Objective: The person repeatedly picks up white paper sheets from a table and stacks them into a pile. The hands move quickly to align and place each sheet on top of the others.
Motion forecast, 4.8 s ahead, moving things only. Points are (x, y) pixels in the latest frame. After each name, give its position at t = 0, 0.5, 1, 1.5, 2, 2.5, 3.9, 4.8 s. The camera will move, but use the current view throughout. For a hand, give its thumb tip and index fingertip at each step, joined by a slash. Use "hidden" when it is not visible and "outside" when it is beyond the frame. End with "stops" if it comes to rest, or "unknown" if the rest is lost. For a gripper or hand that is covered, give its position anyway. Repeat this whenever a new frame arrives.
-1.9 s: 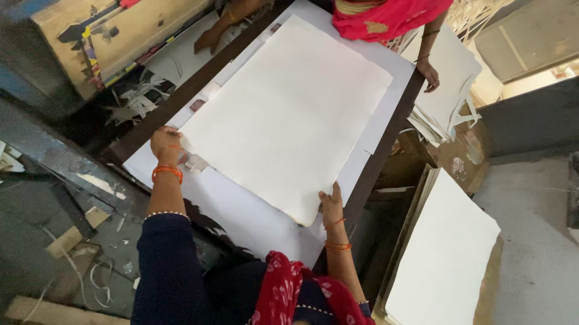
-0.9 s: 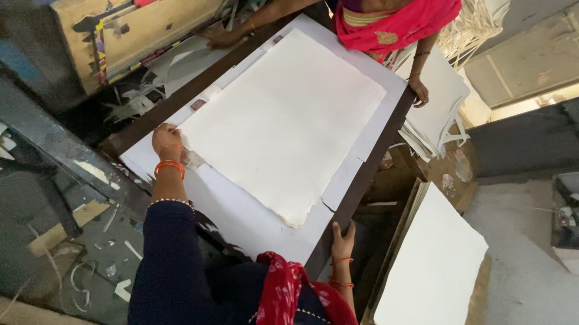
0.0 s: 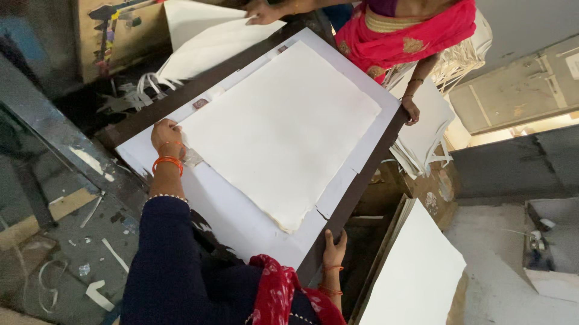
white paper sheet: (414, 269) (414, 269) (414, 269) (414, 269) (414, 269) (414, 269) (410, 316) (377, 286)
left hand: (183, 117)/(177, 116) (182, 117)/(178, 116) (173, 125)/(172, 123) (159, 125)/(147, 123) (161, 200)/(151, 195) (162, 240)/(155, 233) (336, 309)/(338, 302) (307, 262)/(310, 255)
right hand: (328, 227)/(341, 223) (326, 228)/(340, 224) (311, 229)/(326, 226) (312, 229)/(313, 222) (312, 214)/(324, 219) (298, 213)/(314, 212) (350, 307)/(351, 309) outside

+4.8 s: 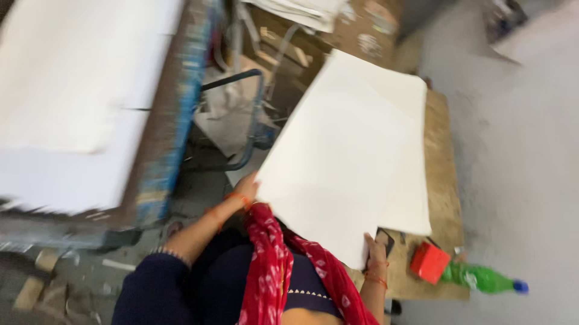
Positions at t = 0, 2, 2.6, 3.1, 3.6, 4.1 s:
white paper sheet: (339, 158) hidden hidden hidden (146, 95) hidden
white paper sheet: hidden (379, 154) (375, 176) (375, 173) (379, 148) (338, 132)
left hand: (263, 177)/(265, 169) (72, 168)/(47, 148) (318, 208)/(320, 201) (316, 191)/(315, 186) (328, 199)/(330, 192) (261, 142)/(265, 132)
right hand: (364, 230)/(365, 228) (320, 189)/(335, 185) (312, 193)/(332, 193) (311, 191)/(328, 191) (347, 184)/(355, 184) (353, 215)/(360, 206)

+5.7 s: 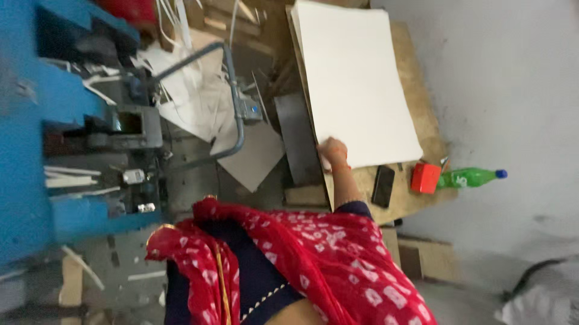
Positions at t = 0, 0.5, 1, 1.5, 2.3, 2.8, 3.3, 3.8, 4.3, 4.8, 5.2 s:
white paper sheet: (355, 81) (360, 116) (361, 112) (361, 114) (351, 86) (332, 102) (331, 99) (327, 50) outside (83, 39) (63, 68)
right hand: (315, 142)/(327, 142) (317, 143)/(320, 146) (310, 147)/(318, 146) (310, 147)/(323, 148) (326, 135)/(329, 134) (365, 164)/(375, 159) (355, 158)/(356, 150) (345, 137)/(345, 124) (288, 44)/(283, 19) (195, 74)/(193, 64) (197, 112)/(196, 99)

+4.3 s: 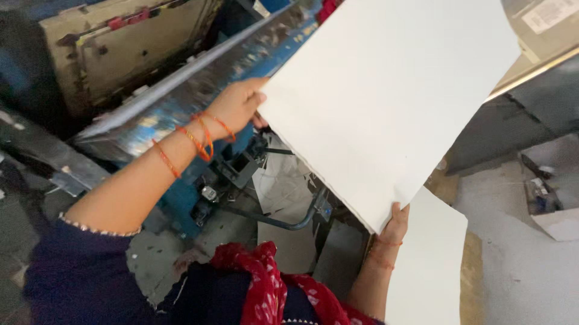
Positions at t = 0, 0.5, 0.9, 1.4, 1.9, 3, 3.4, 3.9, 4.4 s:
white paper sheet: (389, 90) (274, 123) (252, 127) stops
white paper sheet: (430, 262) (430, 262) (430, 262) (430, 262) (410, 289) (402, 255) (389, 254) (356, 136) (258, 120)
left hand: (263, 96)/(274, 83) (190, 129)/(186, 128) (172, 142)/(167, 139) (128, 135)/(124, 141) unknown
right hand: (394, 204)/(398, 188) (312, 178)/(315, 172) (293, 199)/(298, 191) (365, 247)/(377, 253) (358, 293)/(368, 296) (397, 317)/(409, 319) outside (372, 238)/(378, 227) (303, 192)/(307, 184)

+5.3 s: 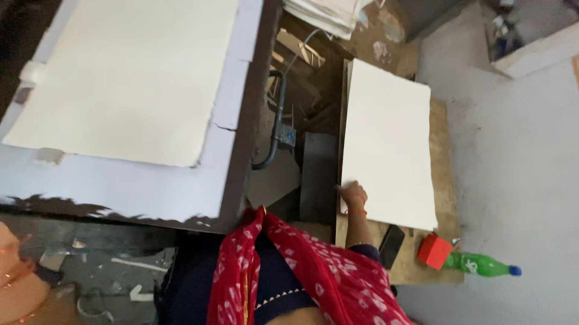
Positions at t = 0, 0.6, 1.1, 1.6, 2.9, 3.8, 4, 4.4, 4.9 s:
white paper sheet: (389, 144) (382, 175) (381, 174) (381, 166) (183, 60) hidden hidden hidden hidden
white paper sheet: hidden hidden hidden hidden (379, 141) (389, 150) (390, 169) (391, 178) (395, 177)
left hand: (20, 175)/outside (310, 209)/(315, 197) (338, 212)/(337, 206) (350, 207)/(345, 201) (82, 113)/(69, 116) unknown
right hand: (330, 184)/(354, 183) (333, 193)/(349, 192) (333, 194)/(347, 190) (337, 191)/(348, 187) (256, 125)/(255, 116) (339, 194)/(357, 188) (340, 196)/(353, 188) stops

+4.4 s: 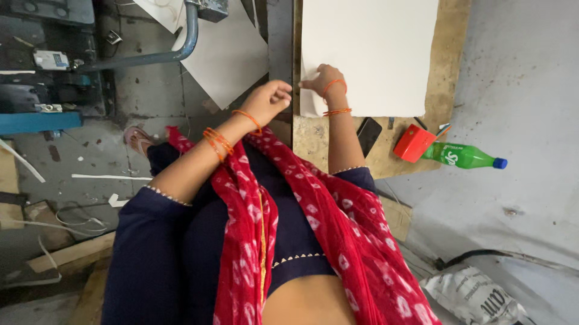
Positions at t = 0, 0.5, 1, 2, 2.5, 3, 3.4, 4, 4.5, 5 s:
white paper sheet: (366, 45) (370, 44) outside outside outside stops
white paper sheet: hidden hidden hidden outside outside outside (371, 39) (378, 49) outside outside
left hand: (288, 100)/(290, 86) (306, 99)/(305, 87) (274, 84)/(280, 76) outside outside outside (202, 65)/(200, 42) (311, 102)/(310, 91) (246, 67)/(253, 60) outside
right hand: (294, 86)/(317, 70) (293, 85)/(313, 71) (363, 87)/(383, 80) outside outside (298, 69)/(321, 66) (300, 82)/(316, 74) (285, 88)/(308, 85) (361, 104)/(382, 99) (310, 35)/(314, 15)

